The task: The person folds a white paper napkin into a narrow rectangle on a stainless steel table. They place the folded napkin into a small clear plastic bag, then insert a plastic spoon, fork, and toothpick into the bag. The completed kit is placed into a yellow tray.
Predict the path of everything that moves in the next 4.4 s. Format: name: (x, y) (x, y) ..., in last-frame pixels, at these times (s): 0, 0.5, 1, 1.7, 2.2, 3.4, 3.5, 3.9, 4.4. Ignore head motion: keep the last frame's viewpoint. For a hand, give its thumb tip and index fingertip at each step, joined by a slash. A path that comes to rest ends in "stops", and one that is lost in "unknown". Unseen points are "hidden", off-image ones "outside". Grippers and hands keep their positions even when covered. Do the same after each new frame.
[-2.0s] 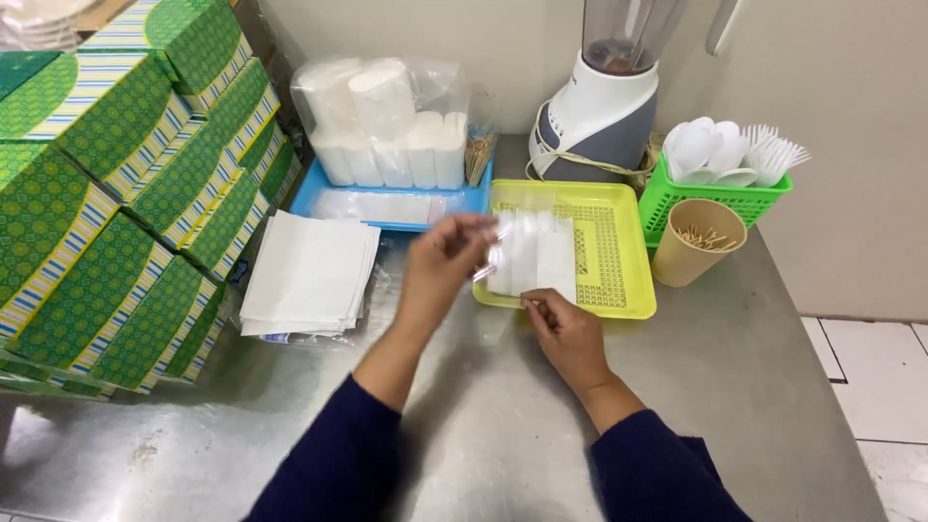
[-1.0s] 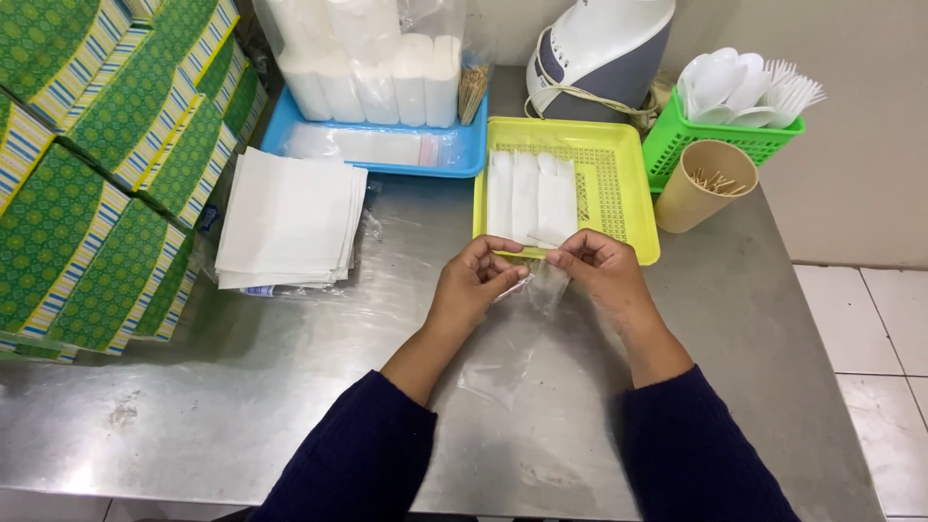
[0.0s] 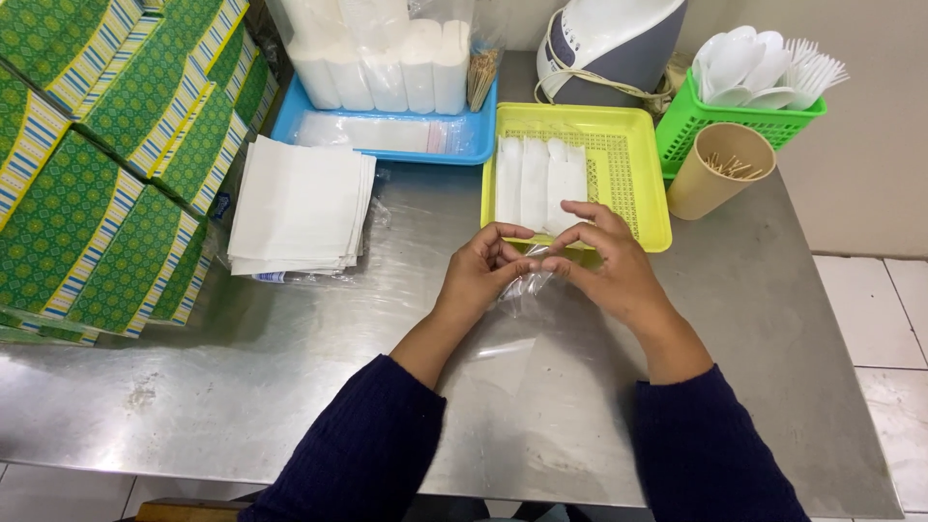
small clear plastic bag: (513, 319) (534, 288) (521, 276) (539, 290) (542, 288) (513, 330) (513, 330) (518, 327) (524, 336)
left hand: (538, 267)/(530, 236) (500, 222)/(557, 257) (512, 260)/(514, 248) (537, 288)/(543, 273) (536, 295)/(543, 284) (532, 270)/(531, 263) (534, 273)/(531, 264) (540, 277)/(537, 268) (546, 287)/(544, 276)
right hand: (541, 264)/(553, 254) (565, 250)/(565, 245) (675, 219)/(580, 240) (580, 235)/(585, 235) (595, 227)/(601, 231) (562, 276)/(565, 268) (563, 275)/(567, 267) (556, 277)/(560, 268) (557, 267)/(559, 253)

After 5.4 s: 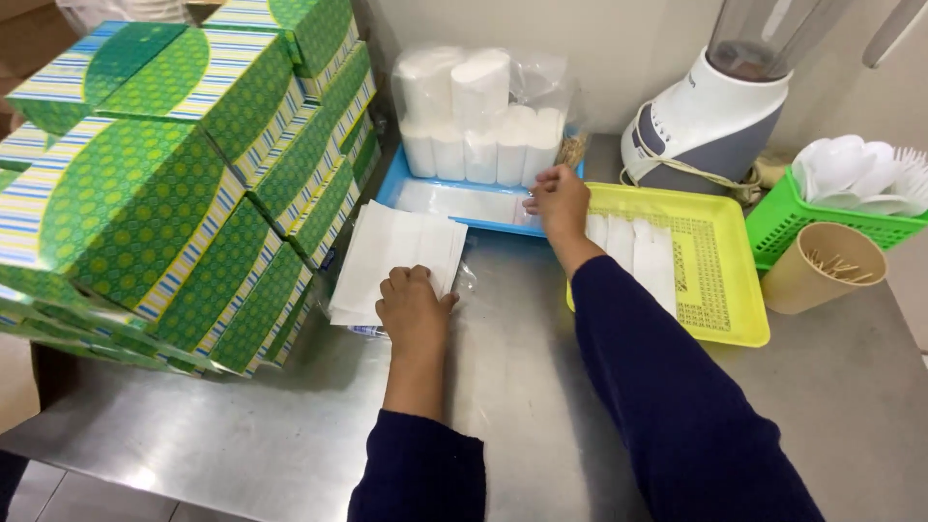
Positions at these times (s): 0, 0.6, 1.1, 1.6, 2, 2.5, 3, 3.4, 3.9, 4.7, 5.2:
white paper napkin: (399, 261) (401, 268) (639, 430) outside outside outside (654, 502) (657, 504) (657, 504) (657, 504) outside
left hand: (449, 299)/(424, 279) (447, 279)/(437, 282) (571, 422)/(574, 417) (568, 410)/(572, 408) outside/(746, 504) (567, 435)/(577, 440) (532, 398)/(532, 382) (604, 466)/(621, 415) (602, 509)/(617, 445) outside/(559, 471) outside
right hand: (537, 189)/(539, 180) (542, 275)/(557, 224) (751, 494)/(677, 369) (681, 489)/(675, 454) outside (855, 510)/(841, 491) (767, 447)/(766, 443) (626, 487)/(618, 430) outside/(626, 475) outside outside

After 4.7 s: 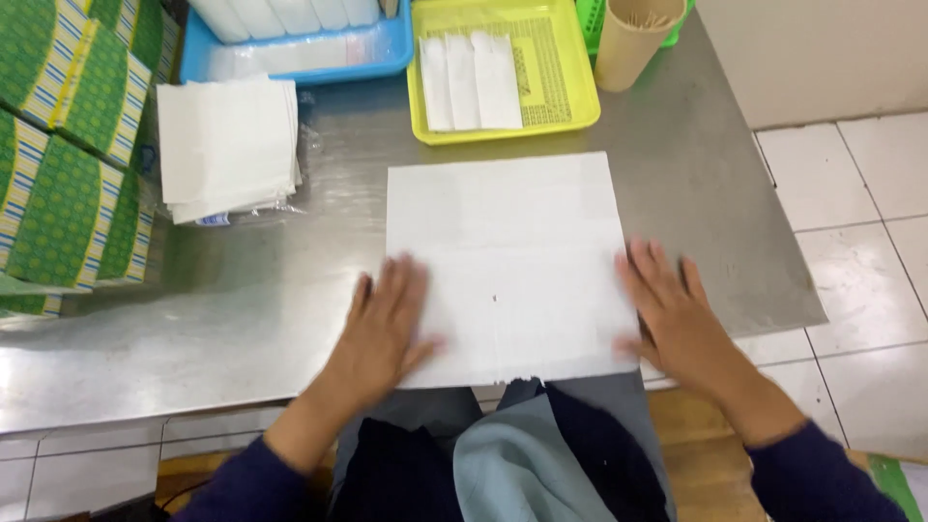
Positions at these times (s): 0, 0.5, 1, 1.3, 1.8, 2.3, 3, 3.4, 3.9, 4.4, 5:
white paper napkin: (509, 271) (510, 351) (511, 301) (508, 278) (508, 275) (508, 275) (508, 275) (511, 288) (530, 256) (511, 275) (506, 271)
left hand: (441, 340)/(424, 272) (383, 435)/(381, 396) (378, 195)/(370, 161) (394, 194)/(391, 161) (458, 257)/(462, 208) (461, 297)/(465, 243) (421, 303)/(419, 252) (421, 385)/(430, 375) (323, 182)/(302, 144) (399, 187)/(396, 159) (451, 256)/(463, 206)
right hand: (610, 340)/(617, 262) (758, 386)/(754, 360) (621, 168)/(626, 168) (588, 169)/(598, 168) (507, 283)/(505, 217) (518, 336)/(512, 262) (606, 306)/(619, 235) (657, 364)/(637, 356) (738, 148)/(783, 141) (579, 162)/(586, 148) (512, 262)/(517, 199)

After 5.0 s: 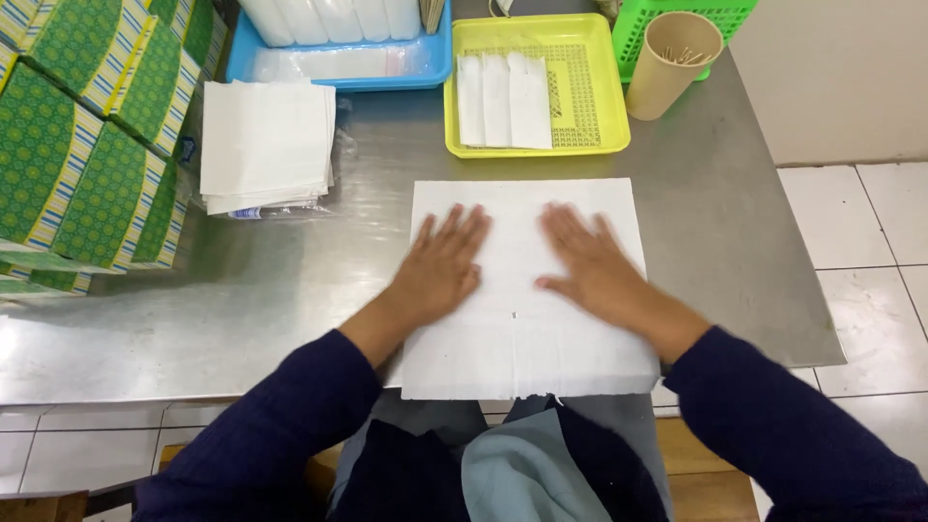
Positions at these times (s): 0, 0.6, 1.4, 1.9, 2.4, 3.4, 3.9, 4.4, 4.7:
white paper napkin: (528, 287) (528, 287) (529, 310) (578, 282) (536, 284) (527, 284) (521, 299) (525, 283) (521, 278)
left hand: (474, 270)/(490, 221) (440, 292)/(451, 240) (432, 388)/(461, 379) (410, 223)/(400, 185) (435, 203)/(432, 177) (500, 336)/(491, 272) (403, 384)/(456, 363) (417, 289)/(407, 275) (421, 270)/(407, 238)
right hand: (534, 280)/(543, 219) (592, 289)/(603, 230) (680, 395)/(644, 375) (775, 220)/(807, 215) (611, 195)/(623, 193) (543, 372)/(531, 295) (649, 383)/(623, 359) (641, 260)/(647, 251) (619, 239)/(626, 250)

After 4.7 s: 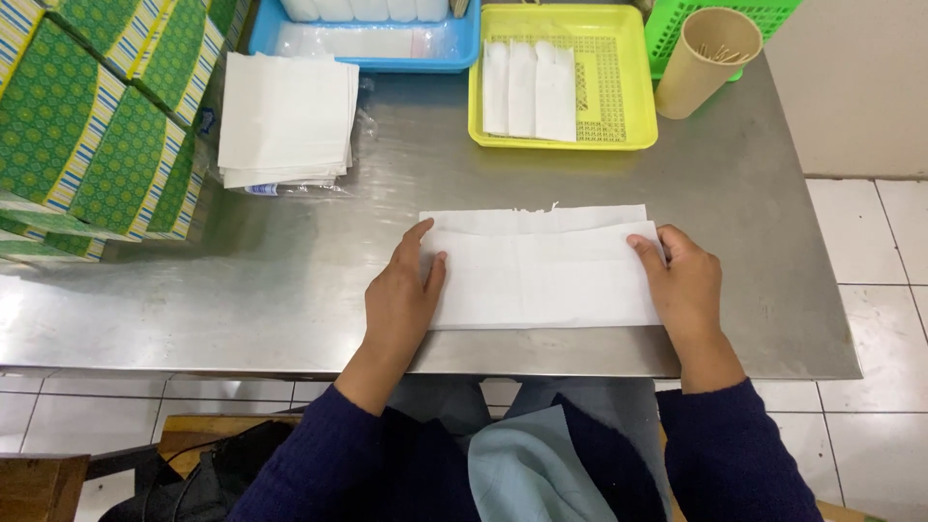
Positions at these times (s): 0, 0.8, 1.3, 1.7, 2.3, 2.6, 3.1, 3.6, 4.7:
white paper napkin: (539, 271) (534, 263) (534, 263) (534, 263) (534, 263) (534, 261) (688, 238) (551, 286) (559, 271)
left hand: (440, 256)/(427, 223) (512, 321)/(519, 272) (488, 313)/(481, 262) (501, 288)/(492, 241) (597, 333)/(589, 278) (591, 304)/(611, 268) (572, 177)/(607, 180) (497, 203)/(497, 146) (542, 244)/(538, 176)
right hand: (640, 238)/(646, 250) (630, 243)/(651, 237) (539, 325)/(547, 260) (548, 287)/(548, 241) (632, 292)/(648, 264) (644, 281)/(686, 227) (538, 380)/(550, 325) (529, 334)/(528, 285) (568, 380)/(545, 369)

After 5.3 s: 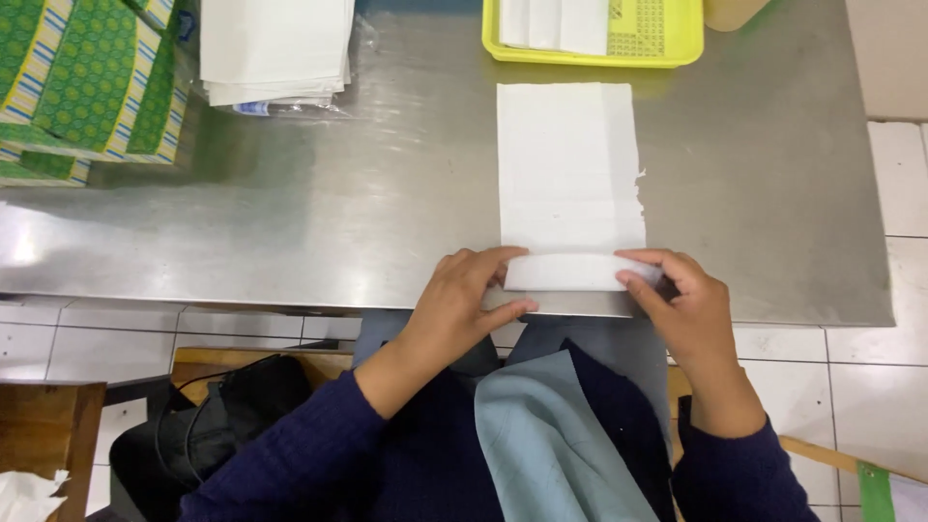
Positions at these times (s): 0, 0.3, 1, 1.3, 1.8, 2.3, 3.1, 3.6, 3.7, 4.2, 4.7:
white paper napkin: (571, 191) (570, 188) (569, 187) (569, 187) (569, 192) (562, 202) (560, 188) (560, 188) (560, 188) (560, 188) (560, 218)
left hand: (528, 309)/(523, 252) (508, 280)/(497, 232) (500, 278)/(501, 252) (531, 323)/(539, 269) (536, 335)/(538, 272) (504, 297)/(519, 272) (500, 266)/(501, 233) (501, 265)/(498, 231) (500, 265)/(498, 231) (533, 308)/(526, 237) (504, 281)/(504, 234)
right hand: (620, 278)/(623, 257) (619, 264)/(627, 248) (502, 359)/(530, 265) (573, 332)/(608, 245) (552, 153)/(549, 89) (619, 301)/(600, 278) (612, 234)/(624, 197) (555, 300)/(589, 202) (518, 310)/(507, 212) (564, 308)/(556, 239) (623, 267)/(620, 236)

